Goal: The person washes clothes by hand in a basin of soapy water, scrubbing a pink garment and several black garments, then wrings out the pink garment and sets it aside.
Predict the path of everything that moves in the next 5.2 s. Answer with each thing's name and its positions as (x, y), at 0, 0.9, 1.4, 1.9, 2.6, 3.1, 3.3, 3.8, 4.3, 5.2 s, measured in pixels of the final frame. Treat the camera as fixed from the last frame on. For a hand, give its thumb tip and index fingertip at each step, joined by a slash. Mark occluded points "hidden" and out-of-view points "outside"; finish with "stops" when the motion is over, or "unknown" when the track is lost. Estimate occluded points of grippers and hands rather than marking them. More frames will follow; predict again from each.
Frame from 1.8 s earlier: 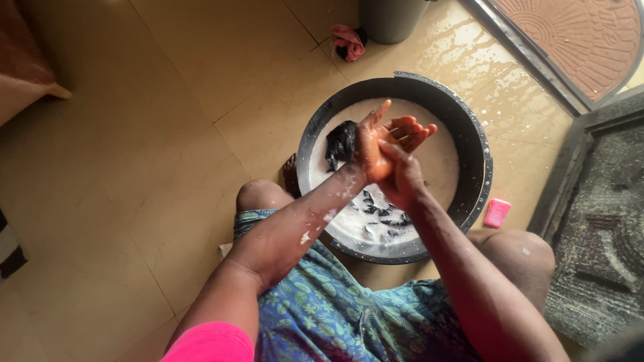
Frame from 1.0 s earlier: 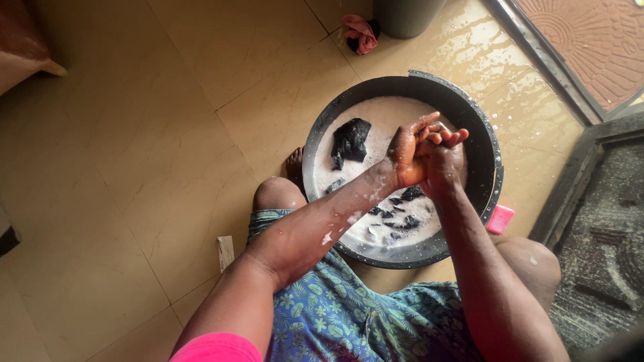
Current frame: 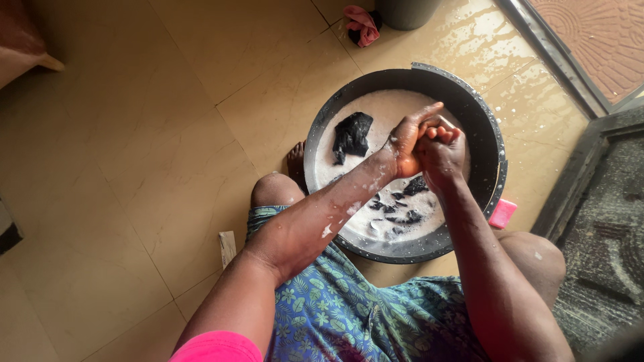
left hand: (439, 107)/(438, 129) (439, 123)/(432, 143) (435, 127)/(423, 145) (448, 140)/(421, 149) (447, 142)/(421, 151) (447, 142)/(422, 150) (446, 142)/(421, 150) (448, 145)/(421, 153) (451, 158)/(422, 156) (453, 156)/(447, 159)
right hand: (419, 138)/(428, 132) (402, 137)/(403, 147) (397, 148)/(401, 151) (391, 158)/(399, 152) (392, 160)/(399, 155) (392, 160)/(398, 153) (393, 161)/(398, 153) (394, 162)/(400, 157) (392, 166)/(400, 158) (402, 157)/(411, 147)

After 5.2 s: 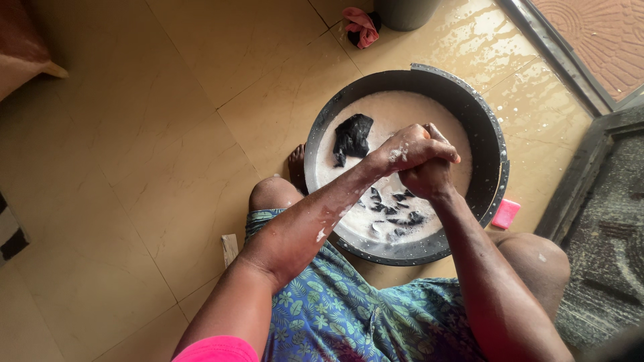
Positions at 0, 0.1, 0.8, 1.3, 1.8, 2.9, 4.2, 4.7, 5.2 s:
left hand: (451, 157)/(447, 160) (451, 157)/(450, 161) (448, 154)/(443, 164) (447, 139)/(437, 158) (453, 131)/(436, 160) (459, 148)/(432, 165) (457, 175)/(444, 158) (448, 192)/(450, 154) (444, 195)/(437, 146)
right hand: (402, 159)/(410, 148) (403, 161)/(408, 154) (407, 153)/(409, 153) (404, 149)/(408, 158) (403, 151)/(412, 152) (409, 152)/(406, 154) (441, 133)/(432, 146) stops

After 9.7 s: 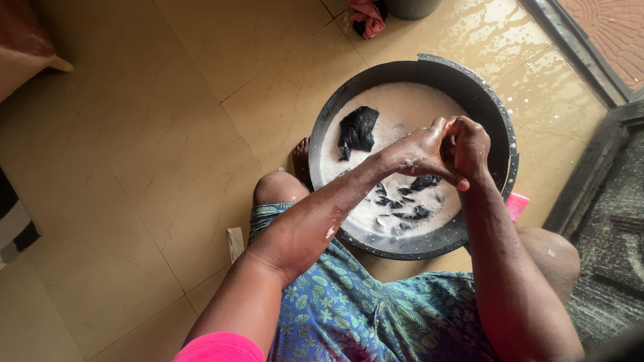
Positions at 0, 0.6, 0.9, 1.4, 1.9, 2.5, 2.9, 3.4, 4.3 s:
black garment: (406, 202) (406, 202) (406, 202) (406, 202) (393, 189) (412, 156) (414, 169) (414, 168) (413, 174)
left hand: (461, 192)/(445, 130) (461, 193)/(444, 130) (458, 191)/(447, 132) (396, 58)/(385, 61) (388, 55)/(379, 61) (376, 67)/(371, 77) (365, 66)/(363, 76) (378, 55)/(377, 66) (385, 52)/(379, 68)
right hand: (455, 127)/(450, 129) (454, 128)/(449, 131) (456, 132)/(451, 135) (441, 133)/(440, 135) (388, 199)/(394, 200) (386, 170)/(388, 160) (378, 187)/(382, 193) (369, 171)/(367, 172) (386, 207)/(396, 200)

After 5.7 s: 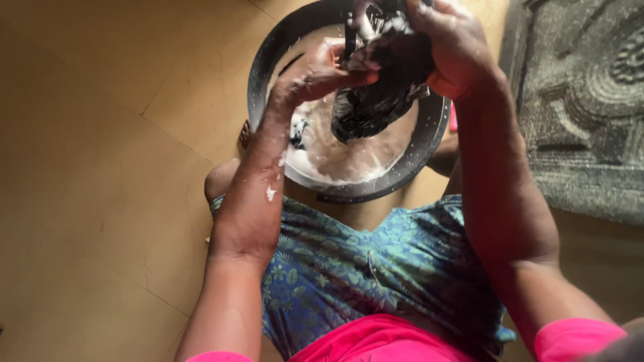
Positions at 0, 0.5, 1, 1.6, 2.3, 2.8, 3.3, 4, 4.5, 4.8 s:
black garment: (384, 80) (363, 66) (344, 75) (348, 95) (345, 101) (343, 101) (375, 73) (364, 47) (354, 72) (355, 87)
left hand: (371, 83)/(371, 52) (356, 41)/(360, 23) (354, 52)/(348, 29) (360, 78)/(350, 62) (348, 87)/(338, 68) (352, 83)/(341, 69) (347, 107)/(348, 78) (319, 19)/(329, 3) (315, 12)/(314, 19) (332, 29)/(346, 47)
right hand: (414, 6)/(392, 8) (396, 33)/(394, 26) (384, 97)/(379, 75) (349, 80)/(354, 84) (348, 91)/(355, 77) (351, 92)/(353, 85) (412, 50)/(408, 49) outside (350, 39)/(355, 27) (342, 62)/(353, 61)

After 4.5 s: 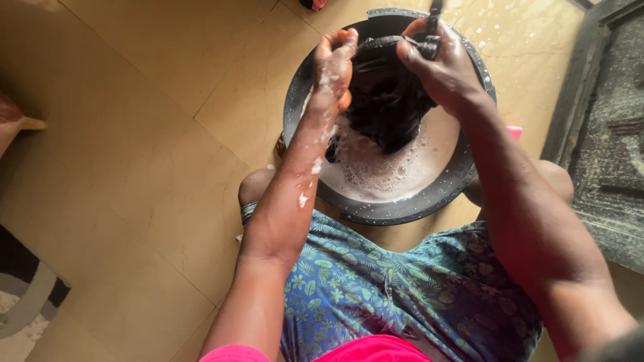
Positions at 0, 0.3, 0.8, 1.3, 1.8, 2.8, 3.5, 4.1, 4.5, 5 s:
black garment: (388, 93) (389, 105) (401, 111) (380, 107) (418, 91) (393, 123) (401, 120) (429, 102) (401, 100) (428, 70)
left hand: (353, 32)/(352, 39) (369, 47)/(383, 65) (362, 58)/(378, 66) (347, 24)/(371, 44) (395, 109)/(399, 84) (371, 50)/(388, 65) (396, 57)/(400, 75) (384, 100)/(373, 103) (389, 78)/(387, 66) (413, 79)/(419, 65)
right hand: (386, 63)/(392, 51) (378, 82)/(388, 80) (363, 84)/(376, 84) (361, 97)/(379, 100) (451, 58)/(445, 51) (389, 69)/(385, 72) (424, 38)/(423, 59) (481, 22)/(473, 34) (409, 127)/(405, 97) (472, 27)/(458, 17)

